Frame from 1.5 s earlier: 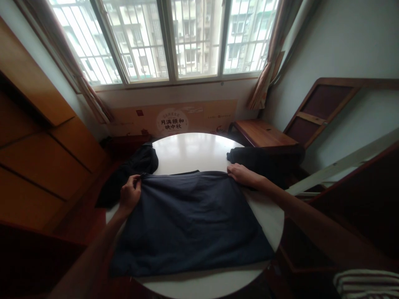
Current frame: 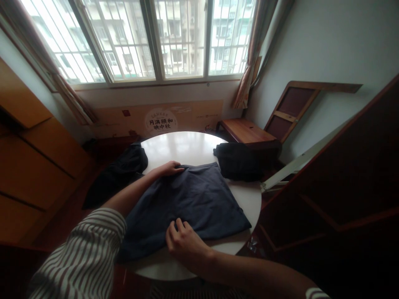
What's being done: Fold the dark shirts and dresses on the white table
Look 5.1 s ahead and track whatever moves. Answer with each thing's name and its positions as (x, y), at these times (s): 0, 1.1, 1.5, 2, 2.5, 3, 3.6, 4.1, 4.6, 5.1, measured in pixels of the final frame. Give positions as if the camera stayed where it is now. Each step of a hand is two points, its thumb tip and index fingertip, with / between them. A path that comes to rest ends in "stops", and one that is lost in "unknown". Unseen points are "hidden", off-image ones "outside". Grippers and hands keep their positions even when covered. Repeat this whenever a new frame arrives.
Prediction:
blue-gray shirt: (183, 206) (177, 210) (179, 207) (179, 206) (161, 208) (183, 191) stops
left hand: (185, 170)/(179, 172) (171, 274)/(179, 267) (188, 228)/(185, 240) (184, 229)/(184, 238) (84, 198)/(91, 192) (159, 196)/(147, 188) (166, 222)/(169, 209) (166, 228)/(175, 214) (166, 209)/(170, 210) (171, 224)/(173, 230)
right hand: (171, 241)/(169, 231) (216, 204)/(212, 202) (176, 174)/(178, 168) (181, 169)/(178, 167) (208, 139)/(206, 135) (192, 164)/(194, 154) (209, 182)/(197, 173) (213, 178)/(202, 177) (211, 179)/(197, 177) (222, 184)/(211, 187)

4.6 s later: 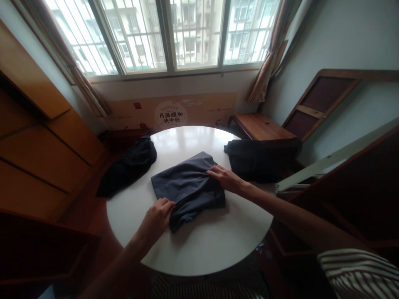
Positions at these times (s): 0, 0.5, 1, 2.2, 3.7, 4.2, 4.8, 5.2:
blue-gray shirt: (189, 189) (189, 187) (190, 187) (199, 184) (209, 202) (204, 199) (205, 199) (208, 198)
left hand: (173, 205)/(177, 206) (178, 221)/(179, 226) (187, 225)/(188, 205) (174, 163)/(175, 161) (194, 195)/(199, 191) (191, 192)/(195, 183) (178, 185)/(184, 180) (179, 181)/(184, 181)
right hand: (220, 178)/(205, 175) (232, 184)/(220, 186) (196, 187)/(190, 176) (229, 180)/(217, 177) (222, 191)/(210, 182) (219, 221)/(218, 201) (215, 228)/(224, 223) (184, 213)/(183, 211)

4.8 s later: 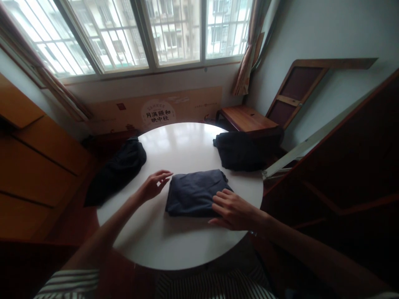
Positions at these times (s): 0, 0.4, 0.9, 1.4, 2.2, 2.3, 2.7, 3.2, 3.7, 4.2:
left hand: (169, 183)/(175, 178) (170, 179)/(176, 179) (170, 174)/(174, 172) (227, 209)/(220, 202) (222, 217)/(228, 213) (224, 219)/(230, 214) (224, 220)/(230, 216) (169, 179)/(174, 175) (165, 179)/(170, 178) (178, 179)/(180, 171)
right hand: (209, 219)/(217, 213) (178, 210)/(178, 208) (187, 210)/(181, 205) (223, 191)/(214, 174) (224, 180)/(214, 174) (223, 177)/(214, 175) (220, 179)/(211, 177) (210, 186)/(205, 186) (173, 218)/(175, 218) (211, 188)/(215, 174)

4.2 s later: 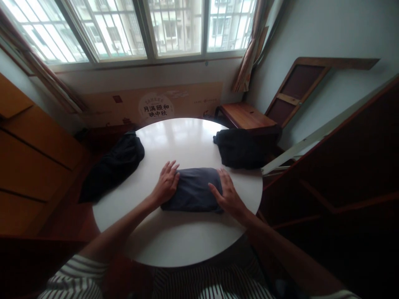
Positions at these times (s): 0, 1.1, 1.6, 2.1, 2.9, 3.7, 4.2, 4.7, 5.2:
blue-gray shirt: (193, 190) (195, 185) (240, 143) (233, 145) (243, 144) stops
black polo shirt with striped sleeve: (114, 167) (114, 167) (114, 167) (114, 167) (116, 167) (182, 186) (177, 184) (162, 180) (173, 153)
left hand: (178, 175)/(180, 167) (179, 166)/(175, 164) (234, 121)/(229, 117) (252, 161)/(246, 147) (161, 156)/(159, 152) (156, 151)/(159, 148) (177, 173)/(179, 176) (129, 156)/(130, 152) (132, 124)/(131, 119)
right hand: (211, 185)/(215, 171) (211, 187)/(214, 181) (255, 149)/(261, 147) (225, 132)/(225, 130) (203, 164)/(205, 168) (219, 162)/(215, 155) (209, 186)/(213, 158) (196, 191)/(191, 180) (187, 115)/(186, 109)

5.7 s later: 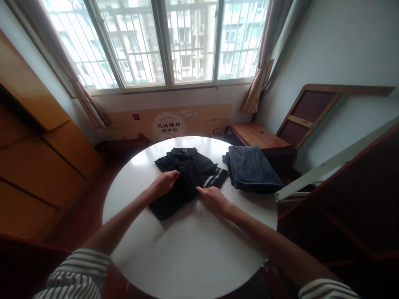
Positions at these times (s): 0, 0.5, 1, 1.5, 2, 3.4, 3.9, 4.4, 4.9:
black polo shirt with striped sleeve: (184, 179) (180, 176) (178, 176) (180, 205) (175, 188) (185, 195) (187, 195) (186, 209) (189, 204)
left hand: (177, 176)/(179, 175) (155, 181)/(157, 173) (145, 179)/(148, 180) (152, 187)/(161, 186) (174, 166)/(171, 160) (150, 231)/(160, 217) (181, 176)/(182, 168) (176, 164)/(173, 159) (173, 159)/(170, 154)
right hand: (205, 196)/(199, 193) (209, 181)/(203, 170) (206, 175)/(200, 176) (211, 183)/(207, 183) (185, 163)/(185, 159) (236, 192)/(228, 182) (171, 251)/(168, 238) (170, 199)/(169, 192) (194, 154)/(197, 155)

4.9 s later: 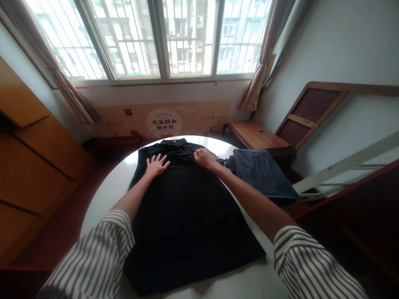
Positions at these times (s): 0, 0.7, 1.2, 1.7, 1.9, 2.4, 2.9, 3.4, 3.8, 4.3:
black polo shirt with striped sleeve: (187, 214) (182, 211) (176, 204) (176, 215) (178, 215) (184, 220) (178, 218) (181, 221) (187, 215) (188, 217)
left hand: (169, 162)/(166, 155) (196, 274)/(202, 229) (154, 270)/(162, 264) (102, 291)/(135, 269) (99, 298)/(125, 282) (146, 189)/(148, 185) unknown
right hand: (193, 158)/(196, 158) (217, 142)/(217, 139) (213, 271)/(199, 254) (245, 274)/(225, 266) (257, 267)/(243, 271) (168, 265)/(165, 254) outside outside (151, 269)/(145, 267) (214, 153)/(218, 150)

